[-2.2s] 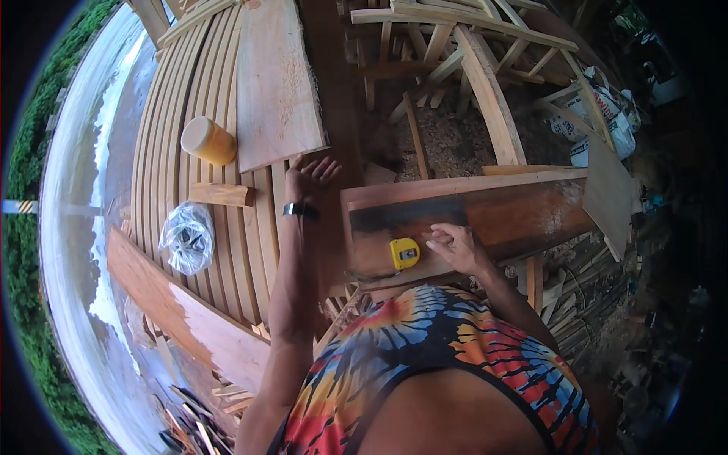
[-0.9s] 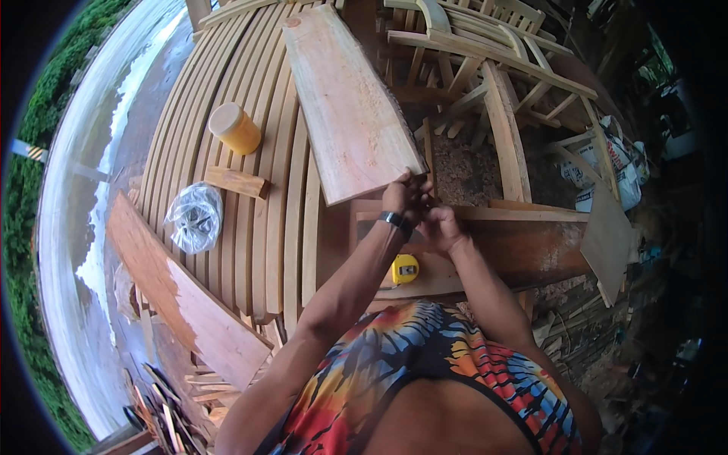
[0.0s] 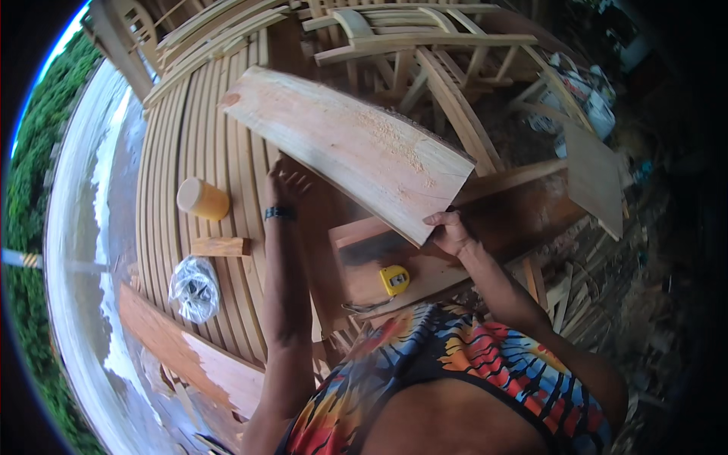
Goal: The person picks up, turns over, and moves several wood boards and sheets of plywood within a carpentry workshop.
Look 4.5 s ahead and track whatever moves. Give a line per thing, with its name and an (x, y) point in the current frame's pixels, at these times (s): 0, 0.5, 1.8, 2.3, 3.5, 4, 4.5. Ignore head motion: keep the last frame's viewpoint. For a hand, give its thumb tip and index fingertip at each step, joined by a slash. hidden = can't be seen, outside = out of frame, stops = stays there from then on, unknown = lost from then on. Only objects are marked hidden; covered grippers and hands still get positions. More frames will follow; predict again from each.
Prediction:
long pale wood plank with bark edge: (353, 146) (424, 189) (521, 230) (525, 228) (509, 239) (498, 236) (492, 213)
square plywood sheet: (595, 176) (595, 176) (595, 176) (594, 181) (625, 240) (604, 264) (583, 232)
left hand: (285, 153)/(298, 163) (340, 175)/(353, 176) (487, 241)/(484, 261) (481, 205)/(474, 202) (470, 180)/(449, 178) (466, 182)/(442, 179) (479, 169)/(452, 171)
right hand: (434, 220)/(422, 203) (535, 230)/(525, 227) (588, 250)/(583, 263) (614, 229)/(617, 234) (630, 283)/(619, 283) (594, 326)/(582, 322) (584, 292)/(569, 296)

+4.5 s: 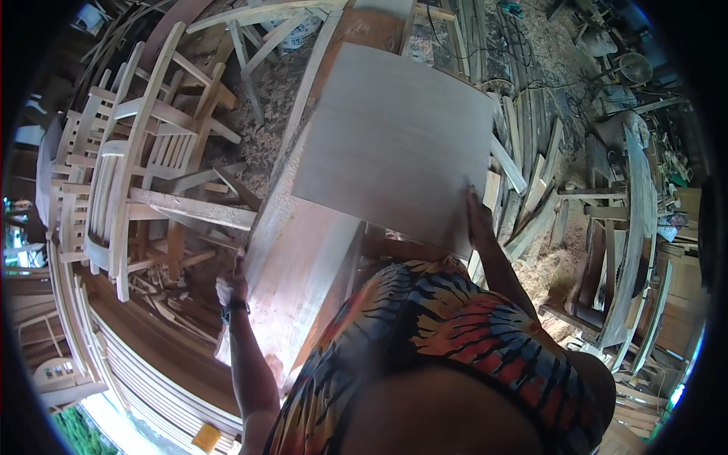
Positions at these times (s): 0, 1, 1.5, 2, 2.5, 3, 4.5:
long pale wood plank with bark edge: (301, 245) (282, 254) (281, 247) (285, 255) (280, 267) stops
square plywood sheet: (396, 146) (357, 147) (359, 143) (349, 147) (341, 152) (326, 146) (298, 133)
left hand: (242, 254)/(238, 272) (238, 212)/(233, 224) (236, 224)/(236, 240) (236, 214)/(234, 222) (250, 155)/(257, 164) (267, 126)/(269, 132) (288, 112)/(287, 111)
right hand: (471, 190)/(462, 199) (422, 181)/(421, 190) (419, 182)/(419, 195) (413, 184)/(416, 189) (424, 179)/(422, 187) (434, 175)/(425, 183) (448, 188)/(439, 195)

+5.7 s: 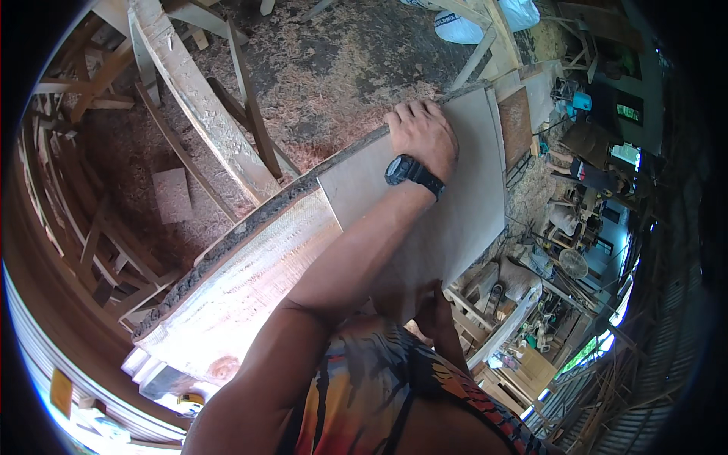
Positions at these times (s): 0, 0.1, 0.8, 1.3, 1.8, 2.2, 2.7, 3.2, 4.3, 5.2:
square plywood sheet: (432, 205) (431, 207) (424, 201) (420, 206) (420, 202) (423, 204) (432, 207) (428, 204) (412, 185) (409, 198)
left hand: (432, 119)/(424, 111) (430, 119)/(422, 109) (412, 120)/(412, 102) (411, 107)/(403, 77) (413, 90)/(404, 66) (408, 90)/(409, 77) (421, 97)/(416, 81) (412, 94)/(413, 80) (409, 74)/(391, 50) (431, 81)/(411, 54)
right hand: (439, 284)/(424, 282) (436, 286)/(421, 285) (420, 277)/(408, 275) (425, 273)/(412, 261) (427, 271)/(419, 262) (425, 271)/(420, 262) (428, 273)/(424, 266) (424, 271)/(420, 263) (420, 258)/(422, 254) (433, 259)/(455, 257)

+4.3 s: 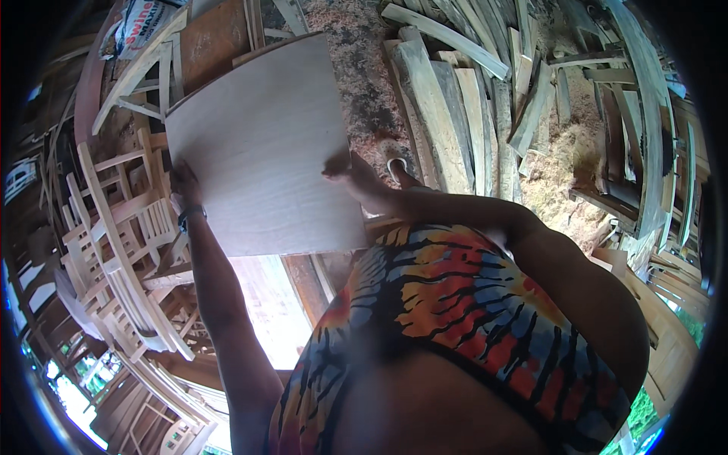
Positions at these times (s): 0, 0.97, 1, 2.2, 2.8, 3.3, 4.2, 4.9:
square plywood sheet: (264, 159) (263, 177) (265, 170) (261, 164) (259, 175) (261, 175) (257, 167) (239, 159)
left hand: (180, 167)/(175, 169) (175, 164)/(168, 170) (177, 160)/(170, 166) (180, 168)/(166, 174) (256, 150)/(215, 147) (248, 150)/(204, 164) (242, 160)/(198, 170) (250, 170)/(191, 171)
right hand: (325, 178)/(329, 168) (319, 172)/(346, 125) (323, 171)/(350, 124) (322, 173)/(341, 129) (331, 157)/(336, 137) (343, 148)/(338, 149) (306, 44)/(309, 56) (316, 75)/(306, 86)

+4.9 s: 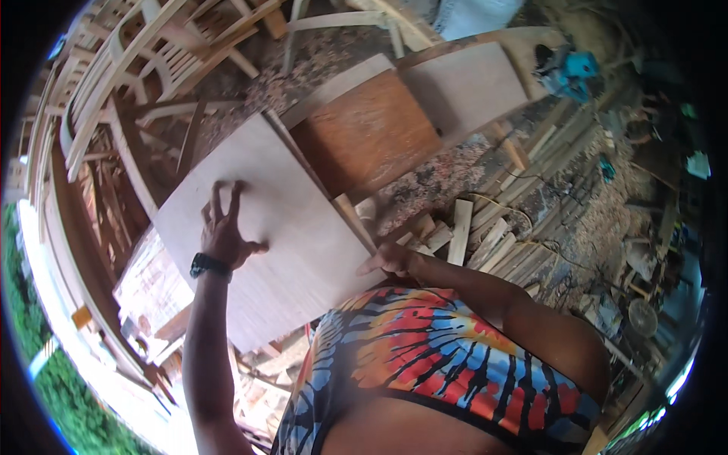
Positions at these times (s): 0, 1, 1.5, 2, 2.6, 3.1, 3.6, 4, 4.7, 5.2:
square plywood sheet: (264, 233) (262, 229) (262, 232) (262, 234) (262, 235) (263, 234) (264, 235) (260, 239) (260, 246) (257, 246)
right hand: (361, 273)/(351, 256) (359, 261)/(361, 267) (360, 261)/(354, 259) (360, 261)/(352, 256) (356, 259)/(353, 257) (359, 258)/(353, 260) (369, 253)/(358, 254) (366, 246)/(354, 247) (367, 241)/(354, 247) (369, 237)/(355, 240)

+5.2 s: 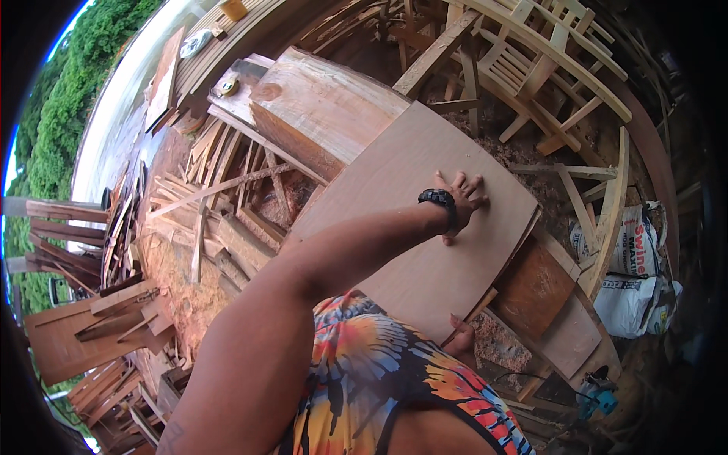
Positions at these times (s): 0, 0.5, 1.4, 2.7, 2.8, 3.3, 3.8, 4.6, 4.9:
square plywood sheet: (415, 218) (421, 221) (422, 221) (427, 221) (427, 221) (427, 219) (428, 218) (417, 211) (432, 222)
right hand: (455, 318)/(440, 304) (452, 319)/(440, 306) (448, 320)/(437, 309) (451, 315)/(444, 308) (457, 313)/(451, 307) (468, 300)/(460, 297) (465, 297)/(449, 290) (517, 293)/(513, 284) (534, 217)/(545, 197)

